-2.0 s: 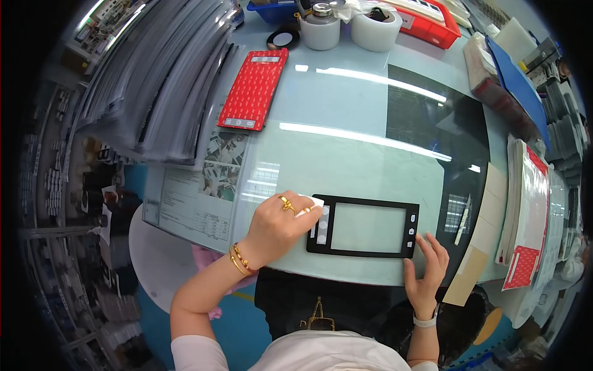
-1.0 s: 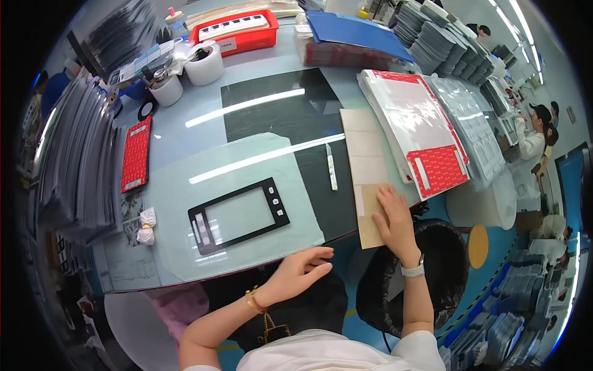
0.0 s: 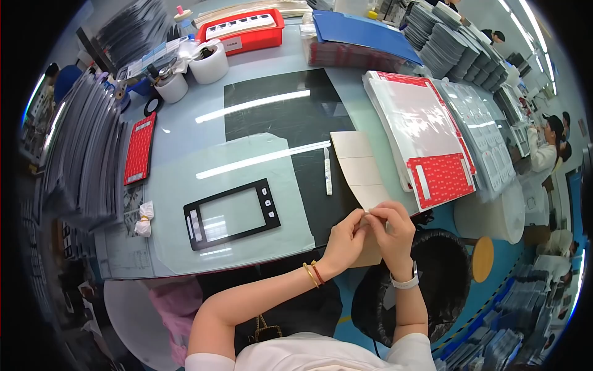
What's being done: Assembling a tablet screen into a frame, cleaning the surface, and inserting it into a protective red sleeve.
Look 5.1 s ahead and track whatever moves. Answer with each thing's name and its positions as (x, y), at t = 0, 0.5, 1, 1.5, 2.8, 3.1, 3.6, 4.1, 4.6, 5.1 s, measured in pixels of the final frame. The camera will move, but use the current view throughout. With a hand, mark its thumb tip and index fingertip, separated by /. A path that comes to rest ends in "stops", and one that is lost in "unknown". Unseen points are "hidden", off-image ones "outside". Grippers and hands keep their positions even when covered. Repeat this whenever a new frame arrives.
black screen frame: (232, 213) (232, 213) (232, 213) (232, 213) (206, 227) (206, 227) (207, 228) (207, 227) hidden hidden
tan backing sheet with film strips: (362, 190) (368, 188) (368, 181) (366, 169) stops
small translucent film strip: hidden hidden (369, 206) (389, 223) (247, 226) stops
left hand: (365, 223)/(366, 217) (370, 216)/(368, 218) (363, 183)/(362, 198) (291, 225)/(273, 166) (253, 265)/(246, 255) stops
right hand: (369, 217)/(373, 211) (375, 211)/(376, 206) (387, 220)/(389, 218) (406, 219)/(407, 216) (249, 208)/(250, 209) (250, 206)/(250, 206) (251, 211)/(251, 210) stops

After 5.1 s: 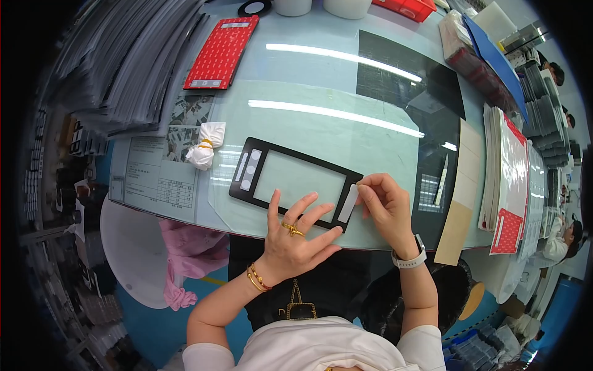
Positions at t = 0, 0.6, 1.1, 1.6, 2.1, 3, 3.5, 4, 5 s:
white cloth-wrapped scraper: (206, 146) (206, 146) (206, 146) (206, 146) (206, 146) (206, 146) (206, 146) (206, 147) (342, 252)

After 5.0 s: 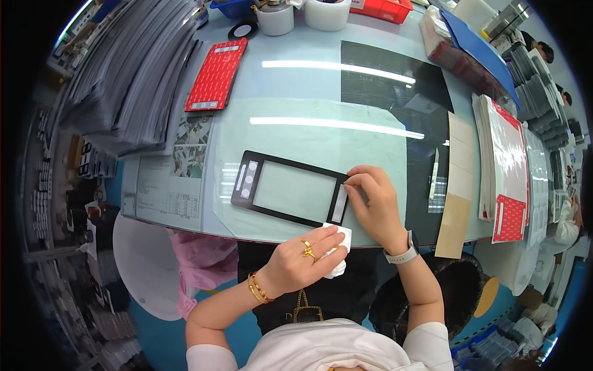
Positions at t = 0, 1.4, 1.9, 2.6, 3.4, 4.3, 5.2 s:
white cloth-wrapped scraper: (336, 249) (345, 219) (338, 177) (273, 264) (360, 262) (362, 197) (331, 269)
small translucent film strip: (340, 204) (345, 187) (336, 193) stops
left hand: (333, 256)/(341, 249) (342, 219)/(351, 214) (329, 177)/(340, 166) (274, 258)/(277, 253) (319, 265)/(317, 236) (265, 221)/(257, 153) (275, 218)/(254, 149)
right hand: (350, 188)/(352, 183) (353, 188)/(352, 180) (382, 167)/(379, 154) (393, 166)/(388, 160) (362, 255)/(352, 243) (364, 198)/(354, 187) (329, 269)/(320, 258)

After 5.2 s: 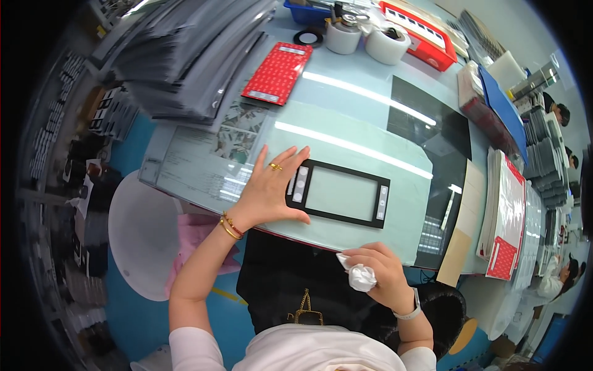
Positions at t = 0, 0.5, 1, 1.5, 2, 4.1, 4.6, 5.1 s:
white cloth-wrapped scraper: (359, 274) (295, 219) (299, 169) (270, 186) (208, 168) stops
red adhesive sheet with cutouts: (502, 259) (502, 259) (502, 259) (502, 259) (502, 259) (505, 263) (476, 272) (434, 306)
large glossy white release liner: (511, 203) (511, 203) (511, 203) (511, 203) (511, 203) (525, 225) (504, 230) (476, 325)
left hand: (306, 220)/(305, 152) (289, 207)/(301, 151) (295, 209)/(297, 146) (256, 189)/(259, 176) (198, 178)/(199, 173) (333, 233)/(338, 176) (462, 254)/(461, 248) (441, 290)/(457, 282)
right hand: (351, 275)/(349, 263) (307, 218)/(291, 201) (310, 171)/(295, 156) (294, 190)/(287, 150) (374, 232)/(388, 174) (481, 270)/(499, 263) (457, 281)/(472, 272) (468, 290)/(471, 287)

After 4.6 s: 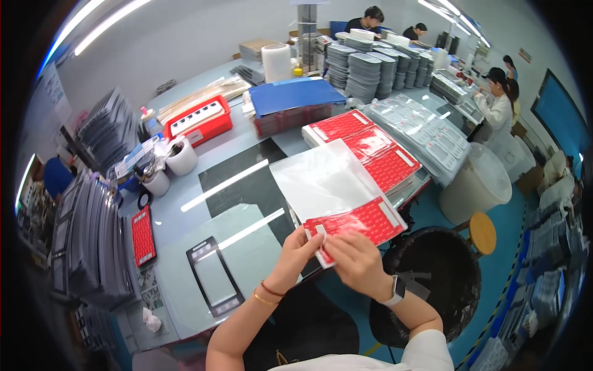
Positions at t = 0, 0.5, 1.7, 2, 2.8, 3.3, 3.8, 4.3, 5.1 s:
red adhesive sheet with cutouts: (354, 229) (332, 291) (368, 304) (391, 302) (374, 314) (321, 292) (246, 294) (186, 288) (213, 273)
large glossy white release liner: (324, 184) (376, 272) (392, 293) (411, 287) (407, 298) (407, 298) hidden hidden hidden
left hand: (318, 236)/(323, 230) (324, 276)/(329, 259) (359, 327)/(365, 329) (366, 334)/(373, 336) (361, 325)/(366, 322) (314, 296)/(308, 295) (243, 292)/(235, 292) (234, 302)/(197, 273) (234, 301)/(222, 284)
right hand: (339, 255)/(334, 240) (345, 254)/(346, 249) (386, 261)/(389, 264) (421, 263)/(423, 267) (432, 249)/(431, 248) (333, 288)/(327, 280) (264, 278)/(252, 276) (208, 262)/(201, 260) (237, 269)/(213, 230)

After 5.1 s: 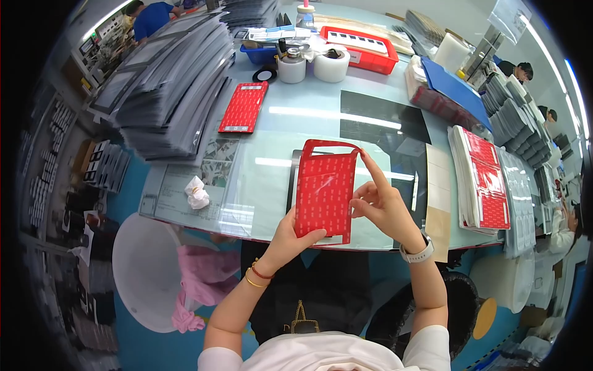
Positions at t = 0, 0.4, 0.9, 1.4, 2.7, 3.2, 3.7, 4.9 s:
left hand: (325, 232)/(316, 206) (323, 233)/(314, 207) (289, 236)/(277, 205) (285, 247)/(278, 238) (290, 248)/(285, 242) unknown
right hand: (353, 204)/(360, 152) (351, 209)/(362, 158) (348, 193)/(363, 149) (341, 203)/(350, 162) stops

